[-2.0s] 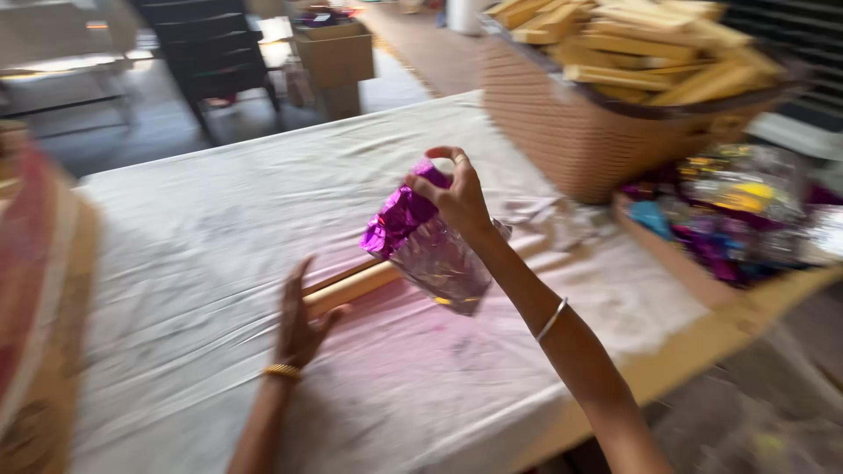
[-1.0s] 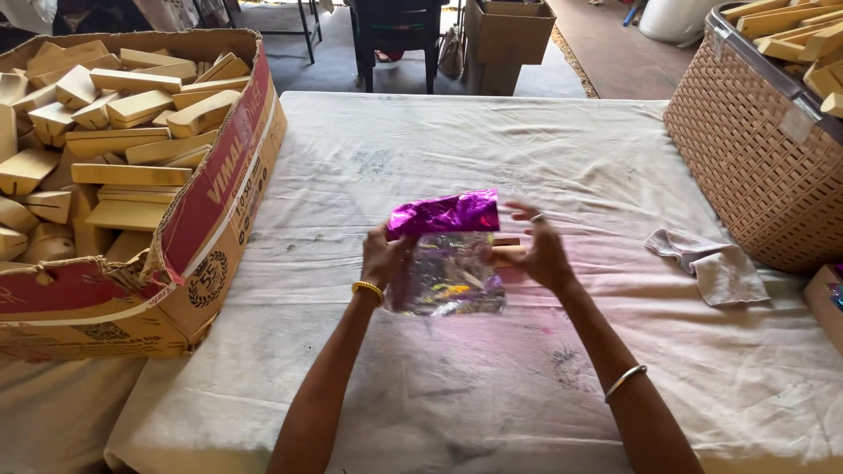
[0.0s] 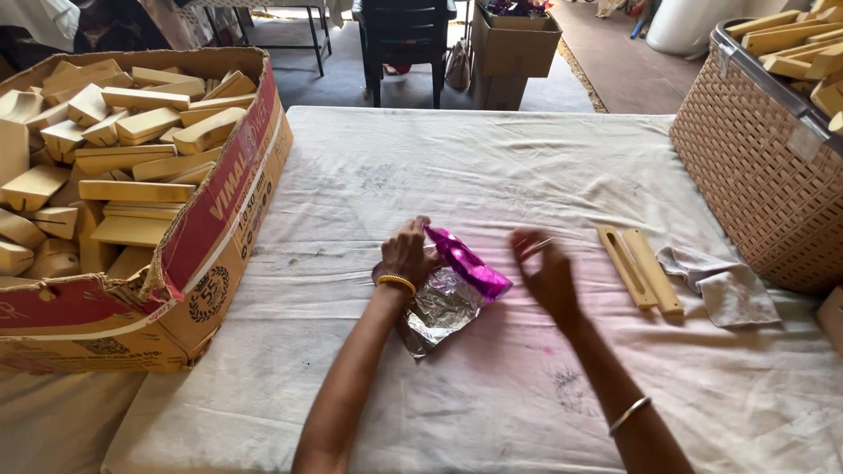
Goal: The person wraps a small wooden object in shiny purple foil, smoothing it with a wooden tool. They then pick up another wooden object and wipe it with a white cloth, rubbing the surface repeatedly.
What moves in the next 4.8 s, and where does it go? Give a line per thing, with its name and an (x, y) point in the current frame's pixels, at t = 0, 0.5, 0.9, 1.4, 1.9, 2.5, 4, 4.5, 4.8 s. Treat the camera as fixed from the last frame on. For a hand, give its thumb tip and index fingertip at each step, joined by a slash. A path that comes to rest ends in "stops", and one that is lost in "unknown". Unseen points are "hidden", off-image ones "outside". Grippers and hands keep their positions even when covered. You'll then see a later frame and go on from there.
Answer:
purple and silver foil sheet: (448, 290) (460, 289) (488, 263) (476, 271) (501, 285) (506, 285) (483, 288) (500, 272) (498, 314)
left hand: (450, 243)/(425, 222) (442, 253)/(450, 239) (492, 280)/(476, 246) (494, 286)/(456, 240) (500, 301)/(495, 252) (515, 300)/(491, 256) (501, 329)/(430, 280) (528, 331)/(514, 272) (511, 299)/(483, 289)
right hand: (512, 247)/(516, 239) (480, 280)/(484, 271) (508, 271)/(512, 257) (484, 265)/(492, 233) (503, 273)/(522, 235) (526, 266)/(530, 259) (499, 249)/(499, 220) (530, 243)/(549, 220) (528, 240)/(540, 241)

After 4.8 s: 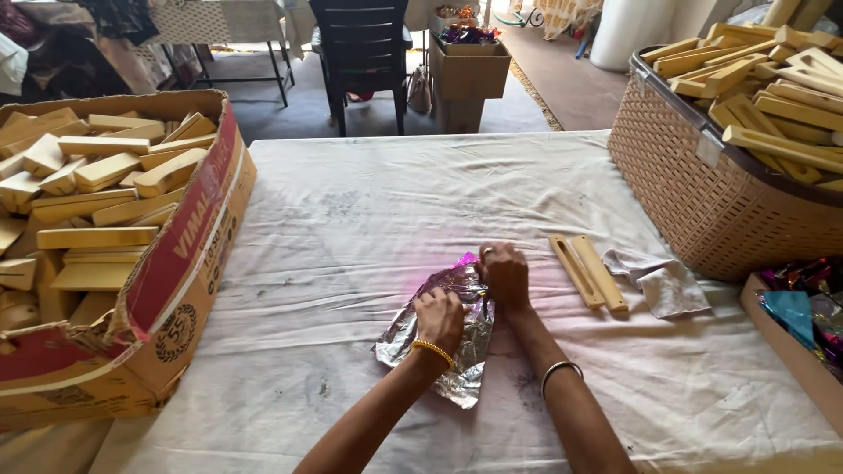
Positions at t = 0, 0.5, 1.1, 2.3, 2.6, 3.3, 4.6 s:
pair of slotted wooden pieces: (587, 273) (587, 273) (583, 273) (570, 265) (532, 243) (438, 258) (446, 261)
left hand: (469, 316)/(443, 309) (454, 307)/(450, 268) (469, 310)/(427, 261) (466, 305)/(442, 264) (465, 304)/(442, 262) (472, 310)/(425, 256) (443, 260)/(433, 244)
right hand: (479, 259)/(490, 258) (469, 273)/(469, 265) (605, 267)/(620, 264) (562, 285)/(583, 274) (532, 263)/(542, 244) (460, 273)/(448, 247) (458, 267)/(449, 250)

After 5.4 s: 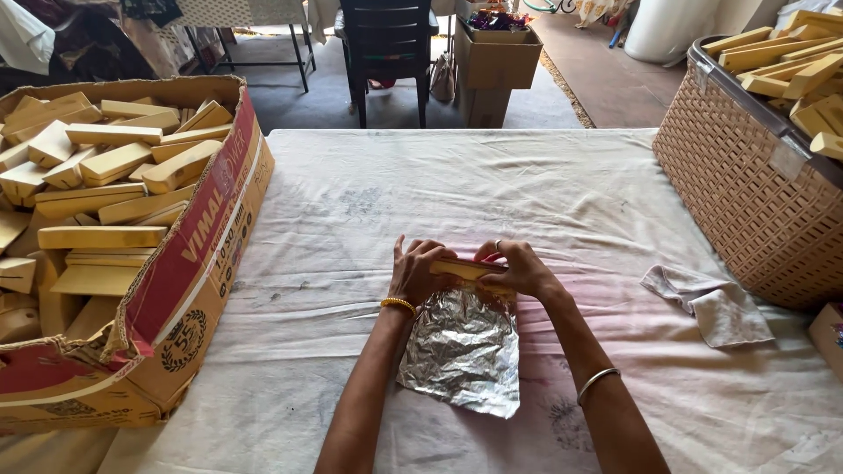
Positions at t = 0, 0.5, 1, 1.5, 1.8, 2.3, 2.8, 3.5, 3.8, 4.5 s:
purple and silver foil sheet: (461, 345) (469, 332) (465, 329) (464, 328) (466, 329) (465, 324) (469, 319) (473, 315) stops
left hand: (460, 280)/(453, 257) (455, 271)/(450, 257) (453, 267)/(452, 253) (449, 263)/(448, 254) (451, 265)/(449, 255) (457, 273)/(447, 259) (452, 266)/(449, 249) (451, 272)/(451, 246) (452, 277)/(452, 246) (465, 276)/(452, 235)

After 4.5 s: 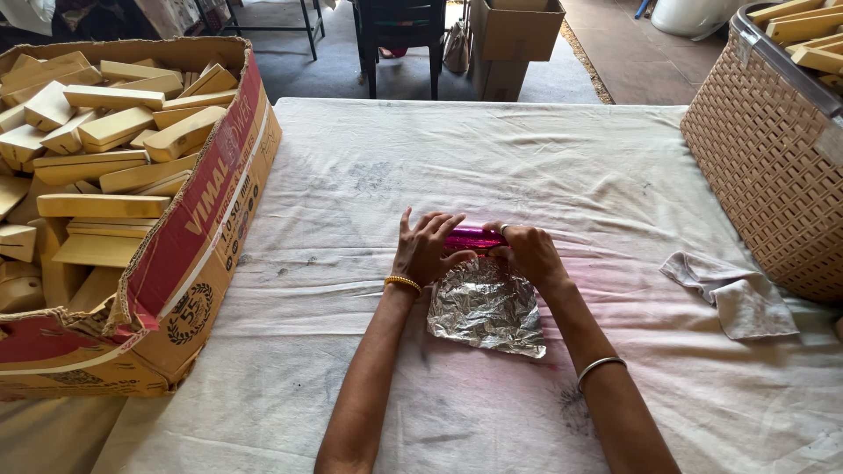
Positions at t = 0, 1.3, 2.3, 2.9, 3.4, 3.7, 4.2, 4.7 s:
purple and silver foil sheet: (483, 292) (488, 286) (480, 274) (481, 265) stops
left hand: (476, 255)/(463, 213) (453, 263)/(417, 196) (468, 253)/(426, 212) (484, 260)/(428, 212) (461, 251)/(421, 205) (466, 249)/(423, 205) (471, 234)/(447, 187) (456, 224)/(459, 209)
right hand: (492, 250)/(485, 225) (501, 245)/(496, 219) (501, 242)/(498, 217) (506, 234)/(503, 210) (506, 234)/(504, 212) (506, 232)/(502, 211) (500, 233)/(501, 212) (490, 240)/(499, 215)

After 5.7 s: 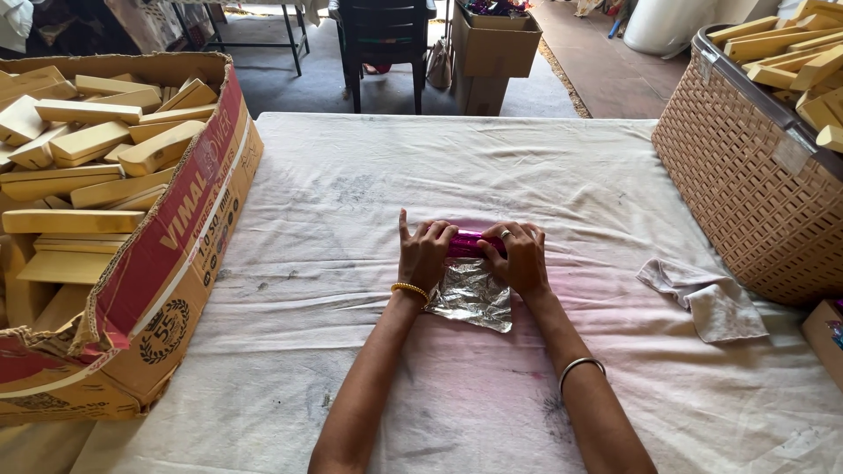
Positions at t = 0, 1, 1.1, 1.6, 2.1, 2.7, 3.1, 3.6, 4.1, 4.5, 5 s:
purple and silver foil sheet: (470, 276) (469, 278) (470, 279) (469, 291) (461, 296) (461, 286) (457, 285) (463, 283) (465, 284) (472, 284) (476, 284)
left hand: (449, 243)/(455, 226) (463, 266)/(468, 243) (461, 269)/(469, 245) (455, 256)/(460, 241) (444, 258)/(450, 248) (452, 283)/(437, 229) (451, 269)/(453, 249) (446, 264)/(452, 249) (446, 267)/(451, 259) (446, 274)/(458, 256) (450, 275)/(460, 254)
right hand: (478, 244)/(486, 235) (476, 255)/(482, 238) (470, 254)/(484, 243) (476, 263)/(479, 244) (467, 263)/(479, 253) (467, 276)/(477, 258) (468, 276)/(475, 262) (467, 277)/(475, 256) (465, 281)/(477, 262) (470, 277)/(485, 260) (491, 289)/(490, 262)

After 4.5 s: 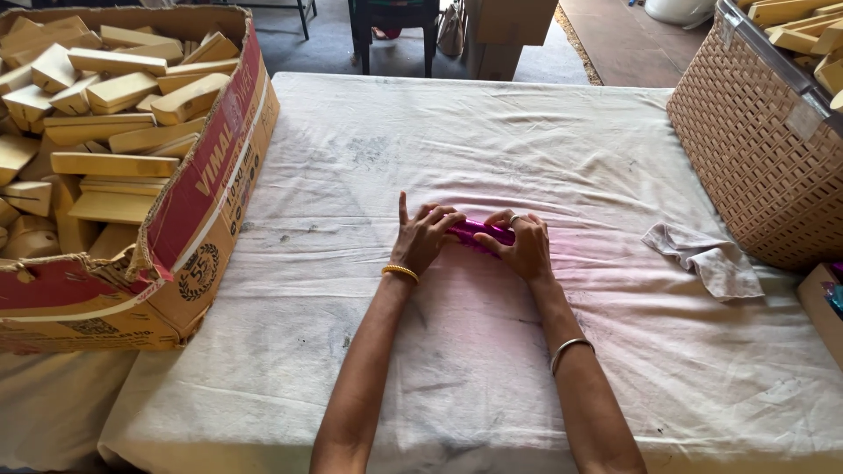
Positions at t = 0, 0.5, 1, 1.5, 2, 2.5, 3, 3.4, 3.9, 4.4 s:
purple and silver foil sheet: (479, 234) (483, 235) (636, 186) (665, 161) stops
slotted wooden piece: hidden hidden outside outside outside outside outside outside outside (608, 217)
slotted wooden piece: hidden hidden hidden hidden hidden hidden hidden hidden outside (547, 210)
left hand: (452, 234)/(465, 218) (456, 235)/(467, 215) (465, 258)/(440, 197) (462, 260)/(442, 206) (474, 254)/(475, 218) (482, 272)/(479, 243) (481, 269)/(479, 240) (477, 268)/(474, 239) (480, 262)/(476, 237) (522, 236)/(507, 183)
right hand: (475, 237)/(490, 221) (495, 249)/(495, 224) (624, 216)/(641, 202) (666, 201)/(686, 196) (810, 190)/(841, 175) outside outside outside outside (572, 206)/(562, 196)

